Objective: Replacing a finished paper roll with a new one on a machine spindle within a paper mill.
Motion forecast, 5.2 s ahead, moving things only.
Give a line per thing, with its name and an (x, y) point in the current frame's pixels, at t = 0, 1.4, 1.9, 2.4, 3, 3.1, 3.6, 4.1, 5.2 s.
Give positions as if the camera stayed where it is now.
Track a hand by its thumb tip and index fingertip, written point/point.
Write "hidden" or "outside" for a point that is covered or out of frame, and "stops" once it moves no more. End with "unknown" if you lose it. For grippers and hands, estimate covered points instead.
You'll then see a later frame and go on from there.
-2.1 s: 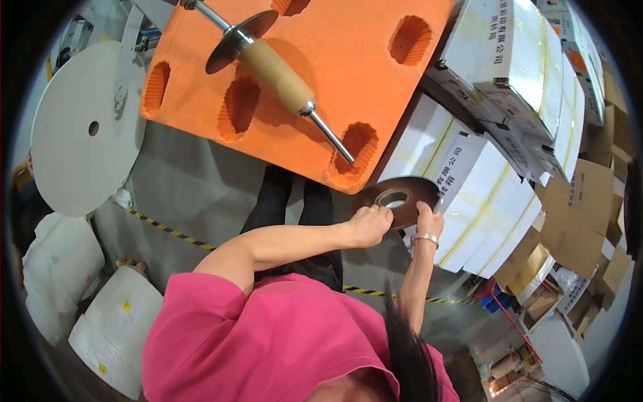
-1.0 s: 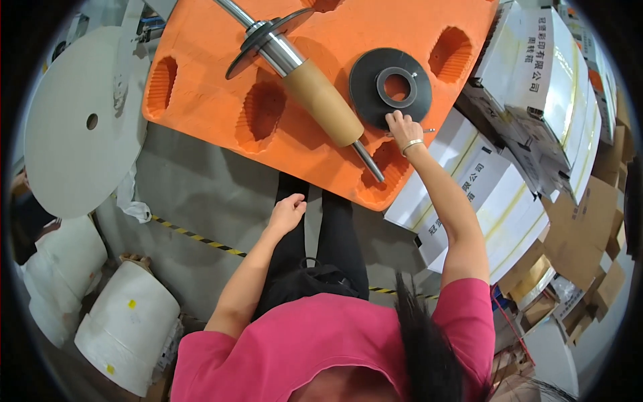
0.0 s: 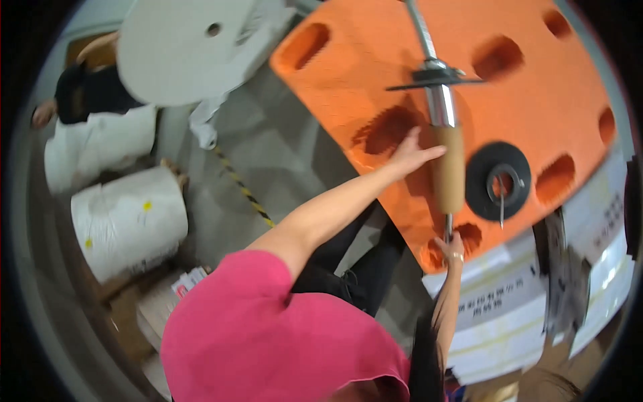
brown cardboard core tube: (448, 169) (433, 314) (432, 300) (403, 265) (240, 227) (223, 222) (153, 239) (144, 233) (116, 178)
steel spindle shaft with flange: (442, 113) (448, 121) (455, 119) stops
left hand: (441, 152)/(420, 133) (443, 157)/(440, 154) (400, 188)/(395, 191) (291, 252)/(292, 258) (264, 255)/(269, 254) (256, 248)/(262, 247) (258, 271)/(261, 271) (231, 261)/(234, 261) (169, 203)/(171, 204)
right hand: (436, 237)/(449, 236) (436, 338)/(436, 333) (458, 302)/(459, 306) (446, 238)/(457, 236) (291, 181)/(297, 175) (268, 174)/(271, 167) (182, 204)/(184, 196) (166, 205)/(169, 201) (131, 157)/(134, 155)

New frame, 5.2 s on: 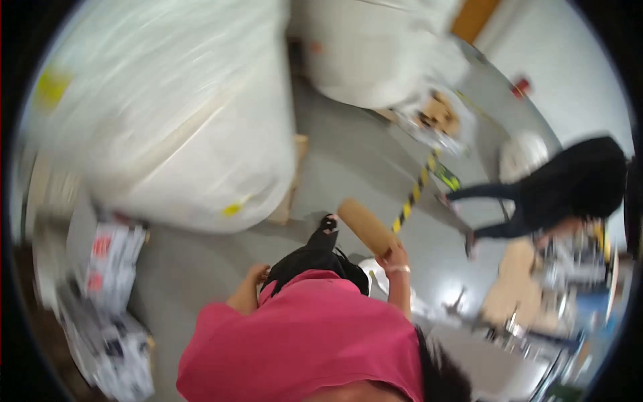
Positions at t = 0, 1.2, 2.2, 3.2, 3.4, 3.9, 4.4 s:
brown cardboard core tube: (369, 228) (462, 139) hidden hidden hidden hidden hidden
left hand: (270, 266)/(269, 273) (437, 120)/(435, 123) (440, 124)/(435, 123) (440, 217)/(439, 214) (443, 246)/(442, 245) (478, 369)/(498, 368) (475, 365)/(500, 364)
right hand: (391, 241)/(389, 238) (468, 146)/(466, 147) (455, 150)/(452, 154) (371, 230)/(369, 230) (355, 246)/(353, 246) (317, 292)/(316, 289) (333, 395)/(332, 392)

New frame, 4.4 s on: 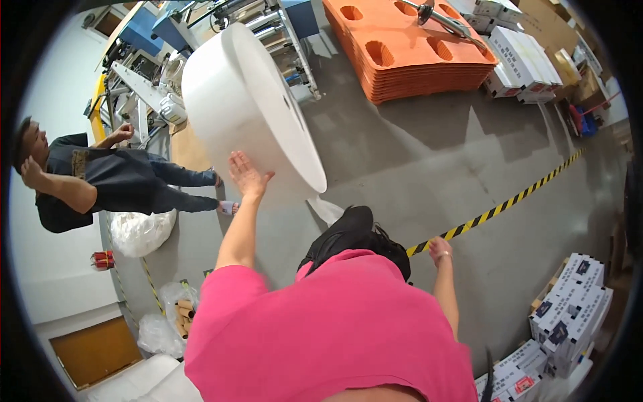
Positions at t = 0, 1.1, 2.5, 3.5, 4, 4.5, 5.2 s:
steel spindle shaft with flange: (439, 18) (439, 18) (444, 43) (486, 113) (475, 199) (409, 289) (254, 296)
left hand: (274, 173)/(240, 152) (340, 167)/(334, 164) (399, 54)/(402, 56) (453, 182)/(458, 183) (481, 270)/(483, 263) (467, 306)/(465, 304) (317, 351)/(318, 347)
right hand: (438, 238)/(435, 239) (470, 91)/(470, 93) (477, 64)/(474, 67) (460, 62)/(464, 64) (402, 138)/(407, 136) (327, 265)/(334, 261) (232, 233)/(236, 233)

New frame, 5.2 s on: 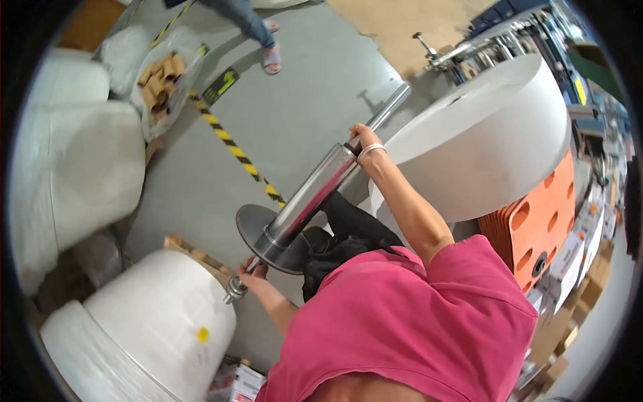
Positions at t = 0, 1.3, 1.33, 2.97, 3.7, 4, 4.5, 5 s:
steel spindle shaft with flange: (299, 209) (351, 69) (352, 69) (355, 81) (364, 80) (362, 79) (360, 79) (365, 74)
left hand: (240, 265)/(245, 264) (266, 50)/(269, 51) (269, 48)/(272, 49) (281, 49)/(281, 51) (297, 50)/(299, 51) stops
right hand: (352, 129)/(355, 136) (416, 84)/(416, 86) (416, 84)/(417, 86) (410, 97)/(411, 99) (417, 103)/(417, 105) (416, 107)/(417, 108) (413, 103)/(414, 104) (417, 93)/(417, 94)

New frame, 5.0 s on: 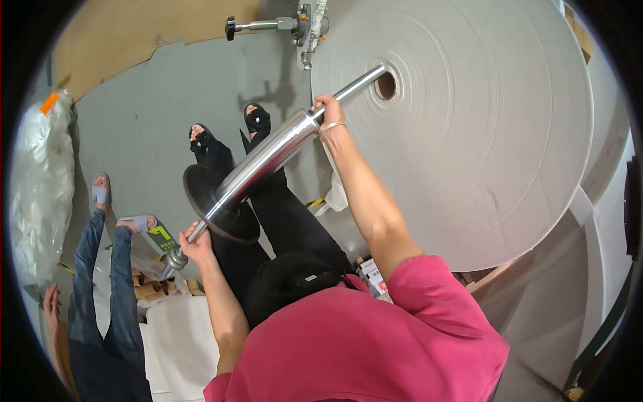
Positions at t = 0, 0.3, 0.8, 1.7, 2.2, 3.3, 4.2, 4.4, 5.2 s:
steel spindle shaft with flange: (251, 171) (257, 174) (259, 177) (256, 170) (250, 169) (298, 152) (326, 166) stops
left hand: (179, 233)/(187, 238) (178, 229)/(184, 235) (172, 225)/(179, 231) (169, 221)/(175, 227) (166, 216)/(172, 223) (175, 187)/(181, 195) (172, 181)/(181, 191) (177, 172)/(185, 182) (184, 166)/(189, 173)
right hand: (319, 100)/(322, 105) (331, 109)/(334, 114) (333, 114)/(335, 118) (335, 108)/(337, 113) (330, 107)/(332, 112) (336, 194)/(343, 166) (297, 213)/(302, 207) stops

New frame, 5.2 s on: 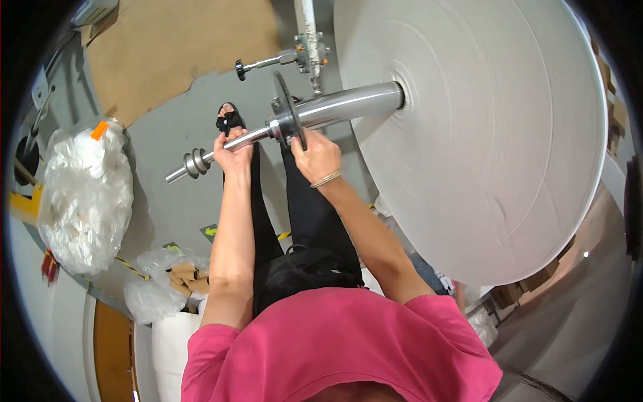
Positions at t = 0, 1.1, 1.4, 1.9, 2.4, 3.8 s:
steel spindle shaft with flange: (323, 110) (317, 122) (313, 121) (321, 122) (334, 118) (344, 113)
left hand: (222, 134)/(227, 139) (219, 150)/(226, 154) (223, 151)/(229, 156) (224, 157)/(230, 163) (231, 153)/(239, 159) (259, 138)/(264, 140)
right hand: (298, 139)/(302, 133) (532, 231)/(574, 236) (524, 232)/(563, 240) (539, 222)/(572, 229) (546, 231)/(582, 241) (541, 226)/(579, 231)

